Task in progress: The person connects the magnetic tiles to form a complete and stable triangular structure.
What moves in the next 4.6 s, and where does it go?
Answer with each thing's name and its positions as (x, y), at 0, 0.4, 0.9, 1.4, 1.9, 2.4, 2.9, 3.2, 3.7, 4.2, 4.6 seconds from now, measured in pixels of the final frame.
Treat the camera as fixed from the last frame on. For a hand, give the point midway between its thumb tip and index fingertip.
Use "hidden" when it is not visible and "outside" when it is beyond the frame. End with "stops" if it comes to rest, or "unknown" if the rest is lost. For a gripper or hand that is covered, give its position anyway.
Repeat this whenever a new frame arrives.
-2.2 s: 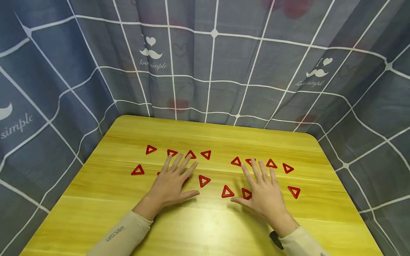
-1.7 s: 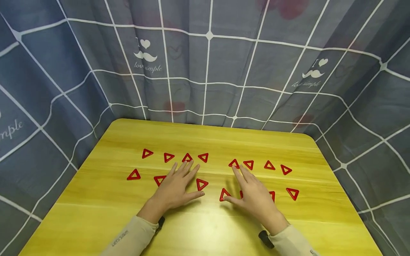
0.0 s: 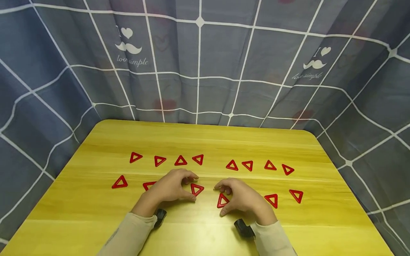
red triangular magnetic tile: (197, 189) (197, 189) (197, 190) (199, 191) (201, 192) (203, 192) (205, 192) stops
red triangular magnetic tile: (222, 201) (222, 201) (223, 202) (222, 197) (216, 189) (212, 189) stops
left hand: (196, 191) (195, 194) (194, 195) (197, 194) (199, 194) (200, 194) (201, 194) (194, 191) (176, 193) (172, 195) (177, 192)
right hand: (215, 204) (217, 208) (218, 208) (218, 204) (212, 193) (209, 191) stops

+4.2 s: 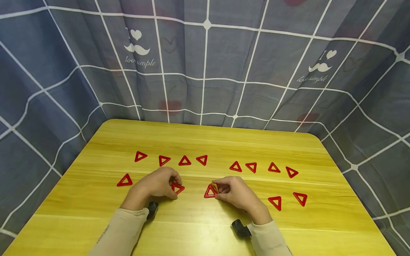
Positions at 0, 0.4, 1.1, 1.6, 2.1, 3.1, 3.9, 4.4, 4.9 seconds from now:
red triangular magnetic tile: (177, 188) (182, 186) (201, 188) (206, 189) (206, 190) (207, 194) stops
red triangular magnetic tile: hidden hidden hidden hidden hidden (250, 207) (249, 205) (245, 203) (240, 193)
left hand: (176, 194) (181, 191) (200, 193) (204, 194) (206, 193) (211, 195) stops
right hand: (212, 192) (212, 192) (211, 194) (211, 196) (212, 195) (235, 195) (246, 210) (242, 206) (236, 199)

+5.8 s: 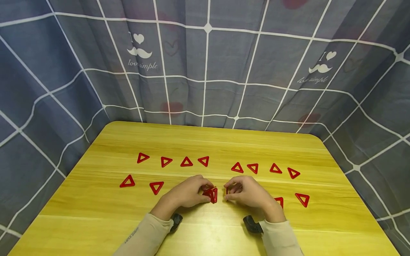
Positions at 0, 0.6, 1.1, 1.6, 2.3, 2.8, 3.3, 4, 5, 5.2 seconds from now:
red triangular magnetic tile: (214, 196) (214, 195) (214, 195) (213, 195) (213, 194) (214, 195) (213, 194) (216, 191) (224, 186) (225, 185)
red triangular magnetic tile: (213, 191) (213, 192) (213, 192) (212, 192) (212, 191) (213, 192) (213, 191) (216, 189) (223, 183) (224, 183)
red triangular magnetic tile: (208, 193) (209, 193) (210, 193) (210, 193) (210, 193) (211, 194) (211, 194) (214, 191) (223, 186) (223, 185)
red triangular magnetic tile: (226, 193) (218, 192) (217, 193) (215, 193) (215, 192) (216, 193) (216, 191) (218, 189) (226, 184) (226, 184)
left hand: (211, 196) (211, 196) (211, 196) (209, 197) (209, 199) (210, 199) (209, 199) (208, 196) (157, 186) (157, 189)
right hand: (223, 196) (216, 195) (215, 196) (214, 195) (213, 196) (213, 196) (212, 198) (215, 190) (224, 185) (225, 185)

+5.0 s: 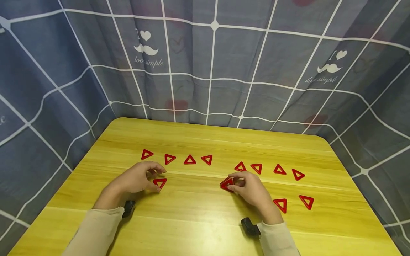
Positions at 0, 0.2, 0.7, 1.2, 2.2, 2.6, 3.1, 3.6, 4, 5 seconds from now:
red triangular magnetic tile: (160, 183) (159, 184) (161, 185) (163, 185) (207, 188) (210, 194) (210, 195) stops
red triangular magnetic tile: (281, 205) (281, 205) (281, 205) (281, 205) (281, 205) (281, 205) (281, 205) (281, 205) (280, 204) (264, 195)
left hand: (160, 183) (160, 186) (162, 187) (162, 187) (206, 192) (210, 197) stops
right hand: (227, 184) (228, 184) (228, 184) (228, 184) (227, 181) (230, 178) (247, 183) (271, 198) (276, 206) (260, 201)

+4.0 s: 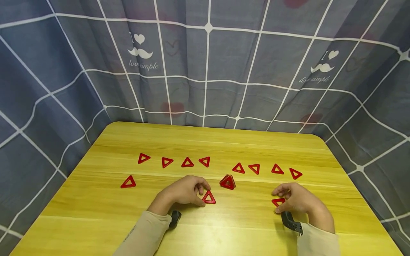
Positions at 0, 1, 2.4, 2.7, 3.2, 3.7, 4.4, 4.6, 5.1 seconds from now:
red triangular magnetic tile: (279, 203) (263, 196) (228, 198) (224, 197) (218, 197) (215, 196) stops
left hand: (206, 201) (207, 202) (208, 202) (208, 202) (208, 202) (208, 202) (206, 203) (206, 203) (202, 192)
right hand: (275, 206) (259, 201) (226, 203) (222, 201) (216, 200) stops

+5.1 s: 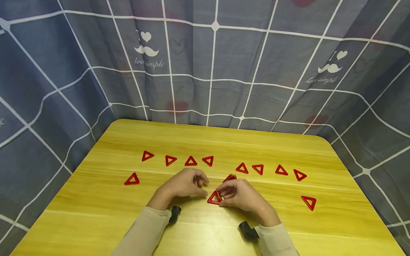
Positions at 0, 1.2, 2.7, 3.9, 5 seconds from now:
red triangular magnetic tile: (191, 161) (191, 163) (210, 191) (210, 194) (209, 196)
left hand: (206, 191) (191, 166) (209, 195) (210, 199) (211, 202)

